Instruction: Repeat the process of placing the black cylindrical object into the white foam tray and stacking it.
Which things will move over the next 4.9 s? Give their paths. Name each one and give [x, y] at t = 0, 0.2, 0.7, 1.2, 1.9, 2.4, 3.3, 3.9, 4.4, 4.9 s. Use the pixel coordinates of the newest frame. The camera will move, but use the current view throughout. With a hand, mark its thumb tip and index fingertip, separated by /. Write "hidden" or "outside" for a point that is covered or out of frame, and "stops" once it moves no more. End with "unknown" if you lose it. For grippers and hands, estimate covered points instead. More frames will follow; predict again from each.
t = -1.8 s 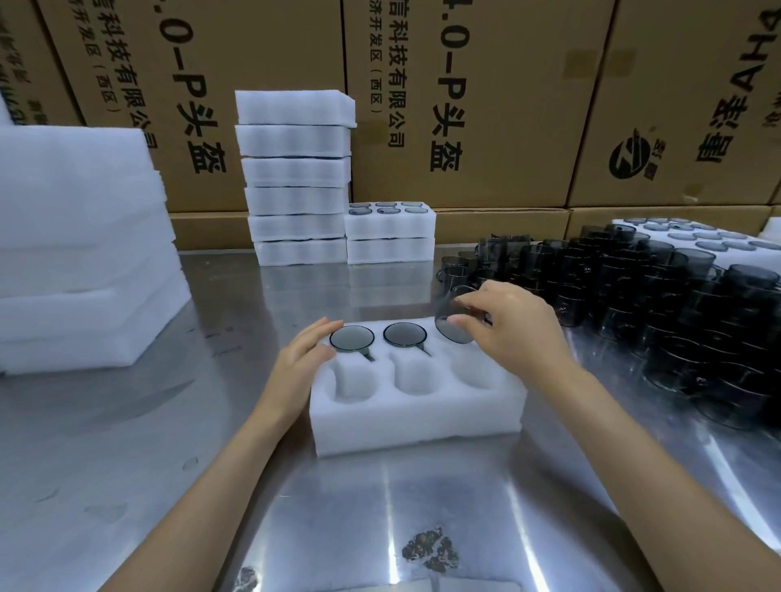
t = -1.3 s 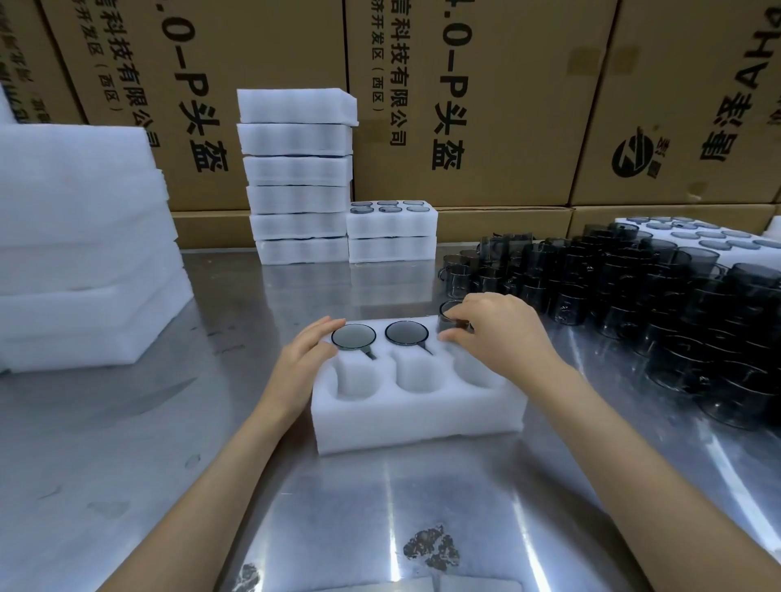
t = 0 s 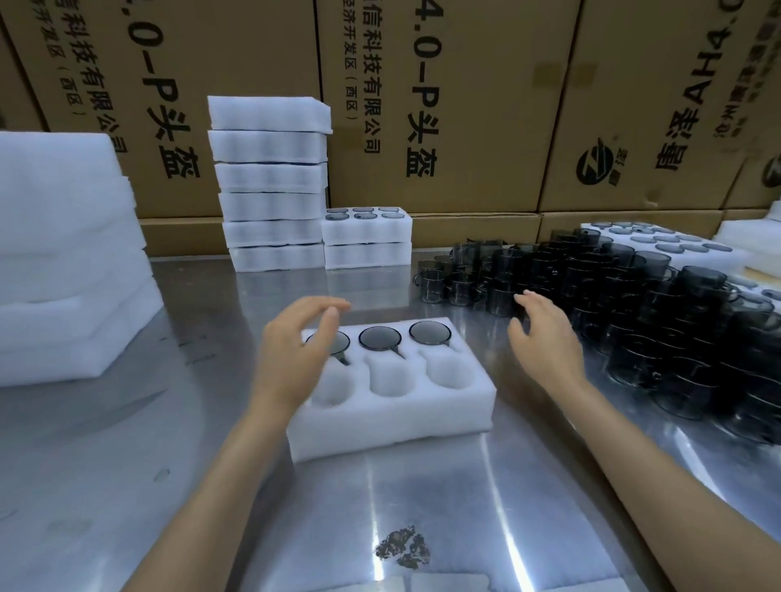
dark glass cup: hidden [535, 314] [508, 334] [375, 310] [311, 367] [315, 377] [317, 386] [321, 387] [319, 389] [327, 386]
left hand: [330, 308]/[353, 306] [272, 326]/[291, 314] [288, 341]/[299, 330] [323, 315]/[312, 276] [342, 387]/[313, 342] [331, 400]/[310, 357] [312, 425]/[315, 354] [311, 429]/[318, 370] [319, 422]/[329, 377] [293, 352]/[294, 337]
right hand: [516, 318]/[517, 292] [515, 317]/[530, 294] [497, 317]/[515, 335] [401, 321]/[389, 318] [318, 371]/[320, 375] [316, 383]/[318, 388] [349, 394]/[322, 349] [334, 416]/[310, 355] [322, 414]/[313, 365] [504, 316]/[500, 300]

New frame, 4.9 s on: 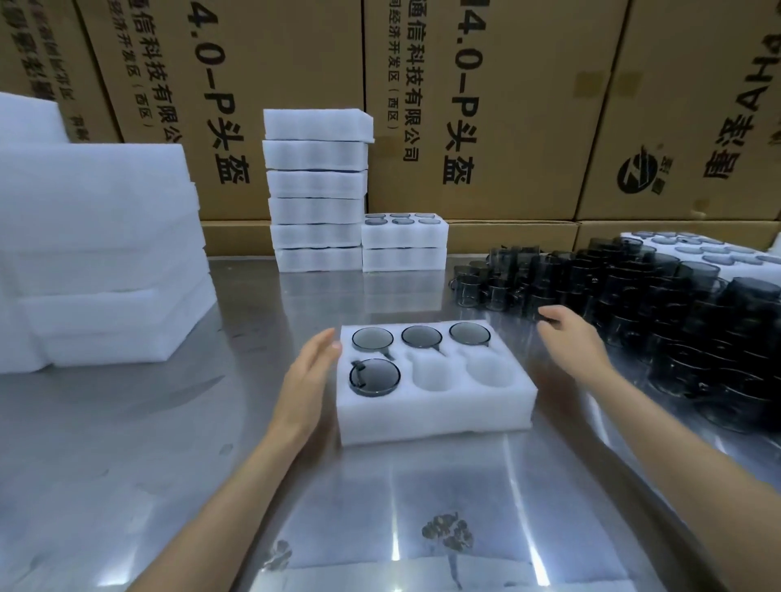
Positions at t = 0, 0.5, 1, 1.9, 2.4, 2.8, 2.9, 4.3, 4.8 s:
dark glass cup: hidden [595, 261] [579, 281] [431, 323] [432, 364] [431, 365] [432, 368] stops
left hand: [343, 346]/[343, 332] [361, 366]/[363, 331] [361, 365]/[364, 331] [430, 311]/[431, 322] [391, 354]/[390, 333] [417, 386]/[417, 332] [437, 420]/[435, 344] [425, 402]/[425, 369] [401, 376]/[404, 364]
right hand: [543, 322]/[539, 306] [584, 276]/[588, 259] [574, 274]/[574, 278] [427, 340]/[421, 312] [426, 376]/[451, 384] [430, 365]/[425, 324] [440, 377]/[422, 330] [476, 349]/[469, 315] [596, 371]/[636, 346]

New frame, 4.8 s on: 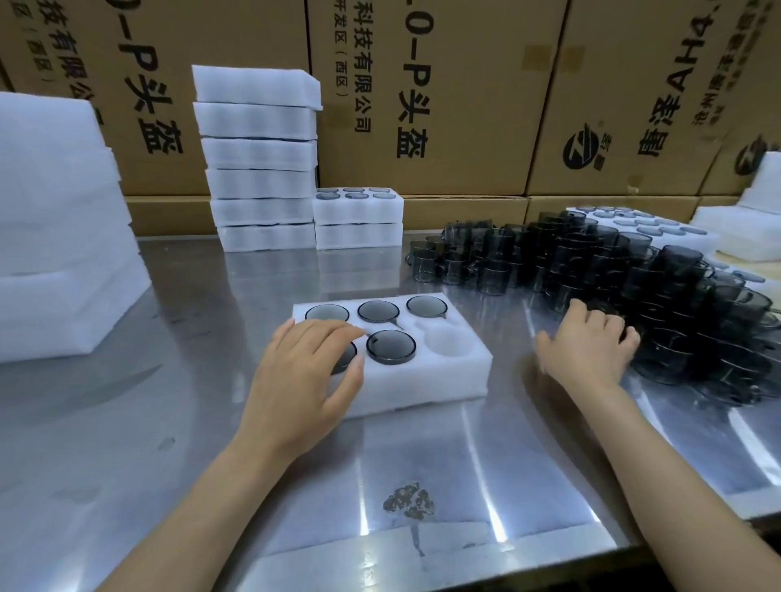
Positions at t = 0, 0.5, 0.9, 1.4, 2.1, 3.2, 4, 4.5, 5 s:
white foam tray: [395, 358] [395, 358] [395, 358] [395, 358] [395, 358] [392, 356] [376, 228] [366, 165] [360, 175]
dark glass cup: [426, 306] [426, 306] [426, 306] [426, 306] [426, 306] [426, 306] [410, 197] [390, 142] [378, 160]
dark glass cup: [344, 356] [344, 356] [344, 356] [344, 356] [344, 356] [344, 356] [325, 212] [332, 156] [329, 162]
dark glass cup: [390, 347] [390, 347] [390, 347] [390, 347] [390, 347] [390, 347] [375, 217] [365, 155] [359, 165]
dark glass cup: hidden [542, 319] [482, 290] [446, 329] [448, 331] [446, 338] [424, 219] [399, 153] [390, 166]
left hand: [356, 352]/[360, 340] [359, 355]/[362, 350] [359, 358]/[362, 355] [360, 361]/[363, 356] [422, 363]/[421, 311] [308, 349]/[311, 351] [292, 262]/[312, 257] [328, 281]/[327, 263] [333, 279]/[332, 261]
right hand: [546, 338]/[582, 312] [536, 302]/[543, 298] [486, 304]/[485, 282] [440, 316]/[442, 308] [461, 328]/[445, 280] [454, 343]/[443, 337] [422, 225]/[429, 220] [398, 156]/[409, 156] [376, 163]/[400, 179]

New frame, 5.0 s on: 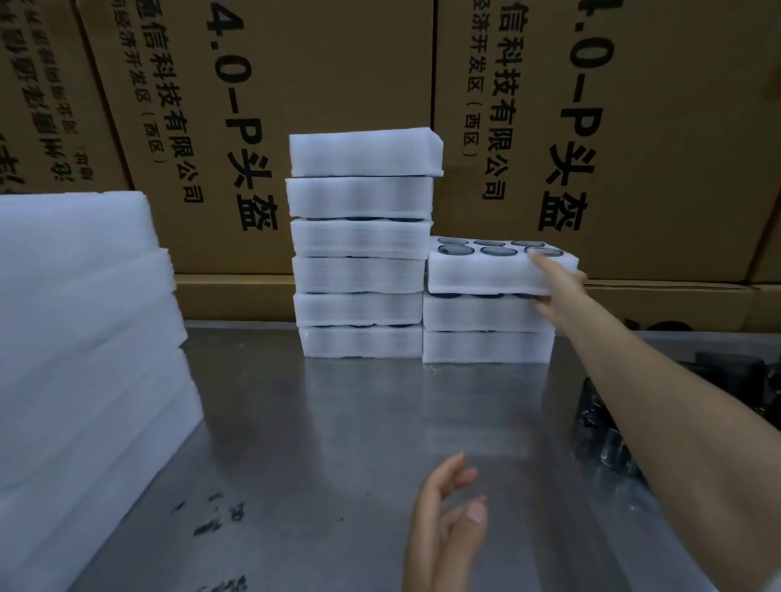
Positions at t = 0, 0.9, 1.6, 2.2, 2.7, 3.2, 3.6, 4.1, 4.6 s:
white foam tray: [500, 267] [497, 268] [513, 286] stops
white foam tray: [76, 238] [76, 238] [76, 238] [76, 238] outside outside [459, 449] outside outside
left hand: [477, 517]/[468, 453] [485, 522]/[475, 456] [491, 490]/[479, 460] outside [35, 295]/outside outside unknown
right hand: [525, 250]/[555, 267] [535, 250]/[563, 267] [514, 339]/[552, 340] outside outside outside outside outside outside

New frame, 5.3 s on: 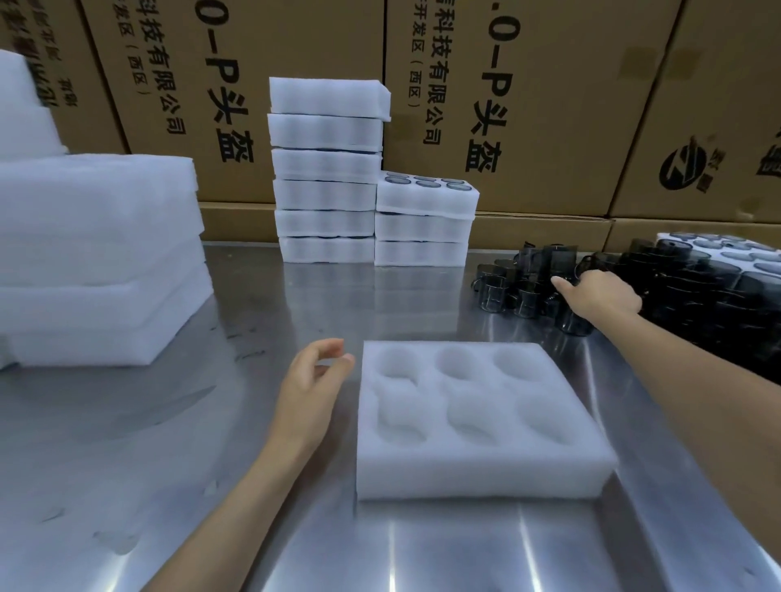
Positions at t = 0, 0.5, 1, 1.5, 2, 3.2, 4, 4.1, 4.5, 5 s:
white foam tray: [478, 421] [478, 421] [478, 421] [478, 421] [478, 421] [478, 421] [470, 410] [465, 402] [481, 424] [481, 424]
dark glass cup: [576, 293] [502, 267] [397, 352] [398, 362] [402, 364] stops
dark glass cup: hidden hidden hidden hidden hidden [577, 334] [551, 313] [553, 280] [553, 303] [471, 348]
left hand: [343, 355]/[346, 342] [354, 359]/[356, 346] [353, 361]/[359, 351] [352, 360]/[364, 334] [400, 390]/[413, 359] [358, 383]/[360, 370] [358, 391]/[362, 394] [358, 405]/[355, 400] [362, 393]/[370, 369] [355, 383]/[371, 360]
right hand: [556, 274]/[585, 305] [501, 271]/[493, 278] [417, 377]/[406, 371] [433, 359]/[395, 348] [438, 386]/[401, 351] [581, 327]/[575, 329] [537, 305]/[551, 321] [538, 287]/[557, 300] [537, 306]/[548, 314] [449, 335]/[469, 350]

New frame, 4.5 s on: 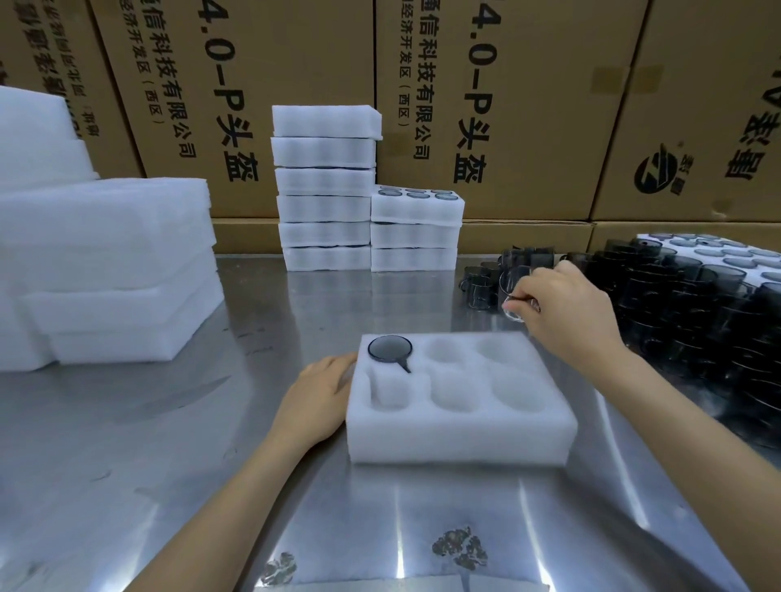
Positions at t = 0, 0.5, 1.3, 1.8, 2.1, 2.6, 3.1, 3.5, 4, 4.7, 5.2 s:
dark glass cup: [520, 293] [450, 332] [442, 338] [446, 340] [449, 341] stops
dark glass cup: hidden hidden hidden hidden hidden hidden hidden [679, 282] [671, 294] [532, 307] [504, 337]
left hand: [358, 377]/[366, 357] [352, 369]/[366, 350] [358, 365]/[369, 348] [360, 370]/[372, 351] [348, 356]/[353, 326] [458, 387]/[457, 334] [384, 340]/[386, 317] [379, 353]/[370, 324] [389, 367]/[378, 327] [377, 364]/[379, 327] [373, 364]/[377, 327]
right hand: [506, 296]/[517, 302] [430, 322]/[448, 334] [421, 337]/[431, 339] [429, 345]/[435, 345] [453, 299]/[439, 307] [474, 360]/[446, 330] [507, 320]/[494, 298] [651, 287]/[661, 265] [650, 293]/[677, 311] [543, 303]/[544, 317] [507, 338]/[510, 343]

